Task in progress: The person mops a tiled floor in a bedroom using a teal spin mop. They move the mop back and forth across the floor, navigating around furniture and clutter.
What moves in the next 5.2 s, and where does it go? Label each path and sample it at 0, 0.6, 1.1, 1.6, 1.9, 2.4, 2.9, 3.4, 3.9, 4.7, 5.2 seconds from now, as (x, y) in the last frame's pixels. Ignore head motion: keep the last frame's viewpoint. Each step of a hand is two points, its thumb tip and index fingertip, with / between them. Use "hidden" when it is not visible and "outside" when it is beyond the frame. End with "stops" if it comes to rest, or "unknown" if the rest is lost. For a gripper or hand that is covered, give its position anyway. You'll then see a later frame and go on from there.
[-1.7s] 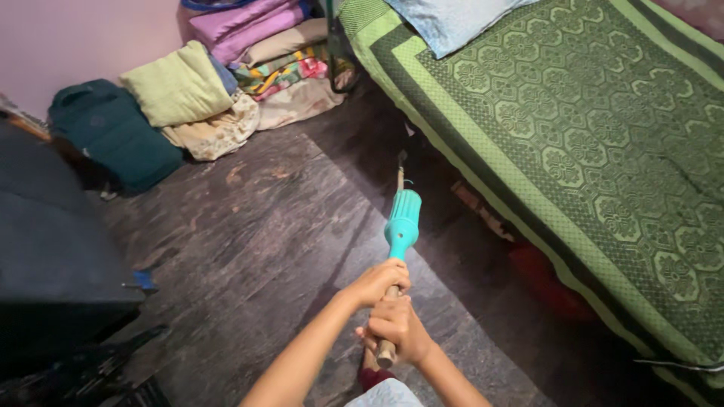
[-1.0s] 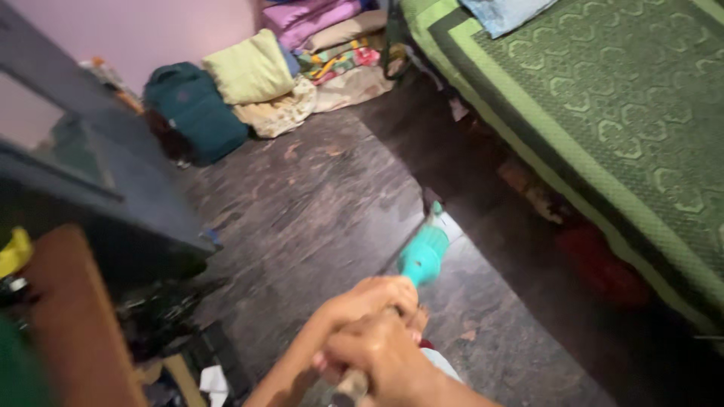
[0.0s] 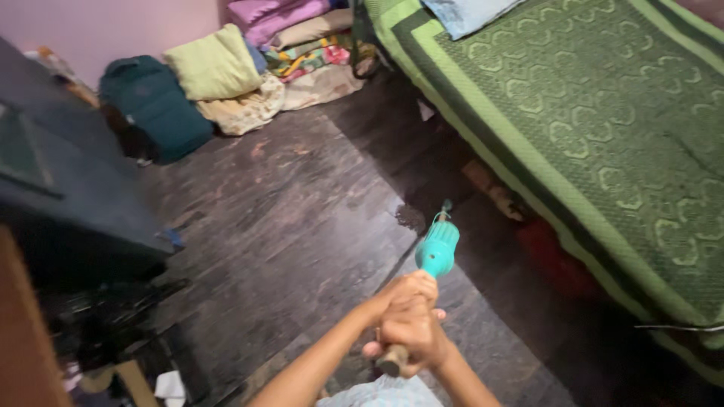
teal spin mop: (438, 246) (469, 227) (362, 359) outside (376, 336) (433, 226) (412, 325) outside (381, 384) (372, 248) outside
left hand: (438, 316)/(423, 307) (461, 291)/(455, 283) outside outside outside (435, 301)/(441, 299) (410, 406)/(403, 405) outside outside (393, 309)/(399, 306) outside
right hand: (371, 355)/(394, 345) (417, 310)/(438, 315) outside outside outside (412, 333)/(431, 333) outside outside outside (366, 371)/(388, 360) outside

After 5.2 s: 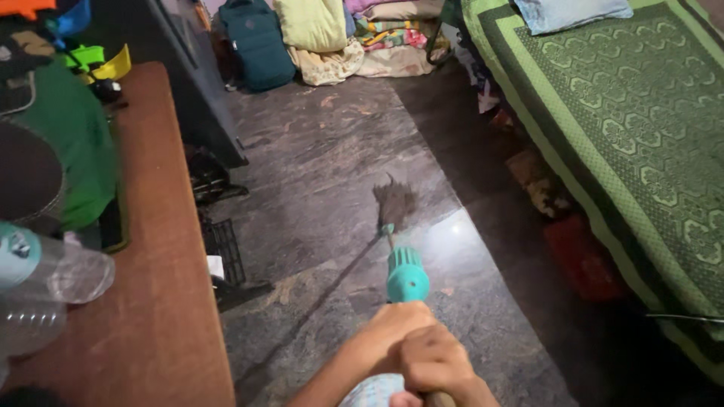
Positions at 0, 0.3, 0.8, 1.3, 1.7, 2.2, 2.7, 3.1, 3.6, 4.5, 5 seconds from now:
teal spin mop: (406, 275) (385, 298) (396, 263) (440, 201) (446, 211) (408, 309) (415, 371) (425, 366) (417, 394) (425, 238) (406, 175)
left hand: (429, 352)/(418, 347) (429, 373)/(414, 368) (462, 341)/(450, 326) (528, 279)/(522, 270) (529, 282)/(520, 277) (477, 392)/(471, 358) outside outside/(457, 400) outside (469, 328)/(473, 298) (443, 234)/(443, 216)
right hand: (394, 401)/(428, 385) outside (451, 368)/(457, 354) (557, 250)/(560, 253) (571, 257)/(564, 266) (453, 403)/(464, 400) outside outside outside (471, 313)/(469, 323) (442, 217)/(442, 226)

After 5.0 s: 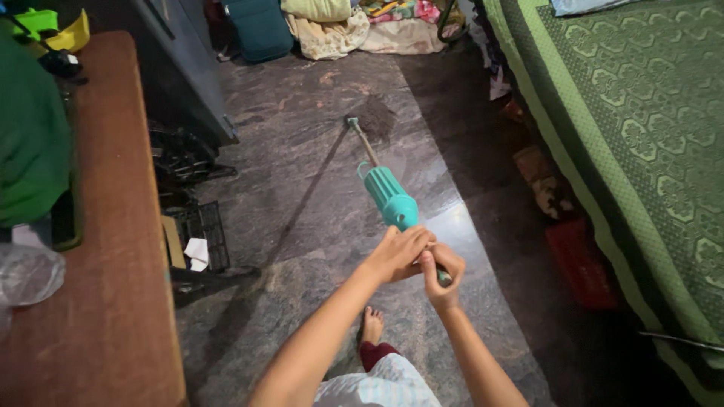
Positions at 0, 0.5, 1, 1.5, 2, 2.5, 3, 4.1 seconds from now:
teal spin mop: (391, 198) (391, 344) outside (369, 249) (323, 199) (386, 386) (385, 376) (294, 363)
left hand: (428, 264)/(430, 244) outside outside (453, 330)/(447, 299) (393, 245)/(384, 228) outside outside (376, 396)/(361, 366)
right hand: (427, 253)/(426, 262) outside outside (463, 320)/(453, 328) (379, 239)/(381, 247) outside outside outside

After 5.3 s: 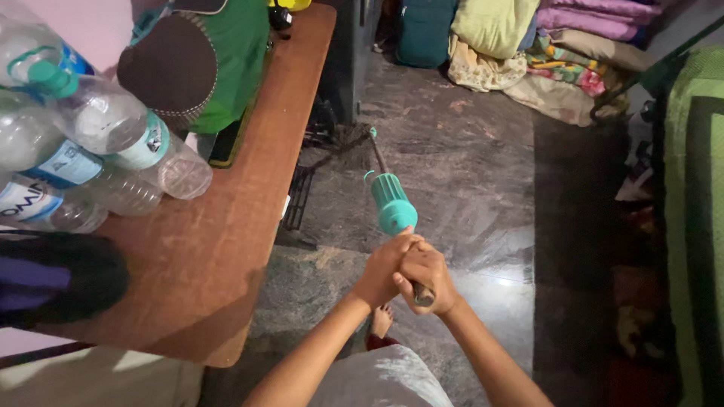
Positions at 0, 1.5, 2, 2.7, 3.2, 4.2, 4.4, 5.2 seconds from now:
teal spin mop: (393, 205) (417, 153) (442, 45) (405, 151) (395, 174) (453, 85) (452, 128) (474, 122)
left hand: (419, 263)/(420, 240) (437, 224)/(444, 208) (450, 100)/(451, 86) (446, 230)/(448, 215) (430, 259)/(436, 243) (471, 147)/(473, 134) (472, 203)/(479, 190) (470, 198)/(482, 178)
right hand: (394, 276)/(411, 282) (416, 233)/(433, 235) (440, 90)/(450, 91) (431, 213)/(443, 223) (409, 255)/(422, 265) (461, 131)/(473, 140) (457, 182)/(471, 196) (460, 169)/(477, 183)

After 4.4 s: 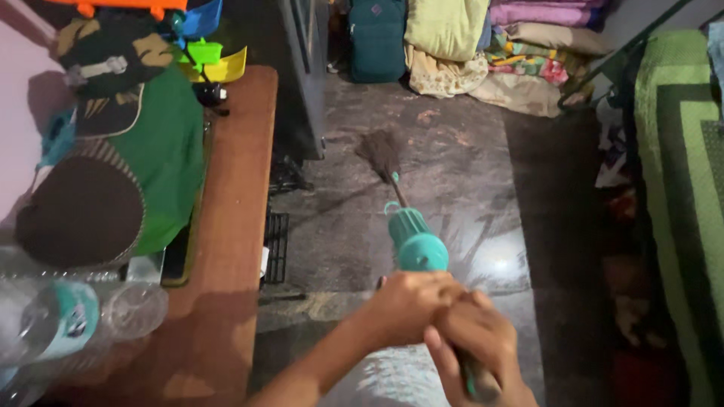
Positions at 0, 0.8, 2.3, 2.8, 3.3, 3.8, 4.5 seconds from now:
teal spin mop: (416, 241) (439, 211) (449, 360) (525, 242) (543, 164) (547, 264) (520, 328)
left hand: (453, 315)/(457, 296) (449, 285)/(459, 261) outside (531, 324)/(536, 296) (543, 216)/(549, 206) (561, 339)/(572, 321) outside/(536, 396)
right hand: (430, 335)/(449, 346) (432, 290)/(454, 299) outside (523, 333)/(551, 350) (544, 208)/(558, 215) (559, 344)/(580, 366) outside

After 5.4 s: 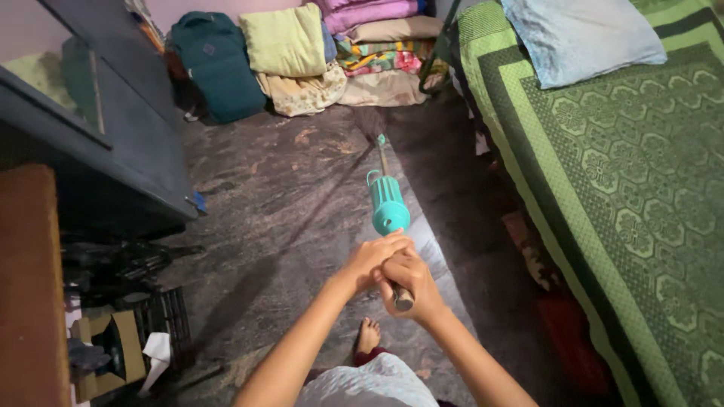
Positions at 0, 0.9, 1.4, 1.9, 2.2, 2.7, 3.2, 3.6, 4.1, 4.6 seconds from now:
teal spin mop: (388, 205) outside (412, 265) (466, 188) (458, 240) outside (415, 383) (477, 295) (456, 354) outside
left hand: (400, 265)/(411, 247) outside (404, 327)/(418, 309) (462, 243)/(470, 232) (446, 302)/(452, 292) outside outside (455, 358)/(470, 333) (425, 398)/(434, 388) outside
right hand: (377, 275)/(391, 284) outside (372, 352)/(392, 361) (450, 246)/(462, 254) (426, 310)/(438, 323) outside outside (435, 382)/(438, 384) outside outside

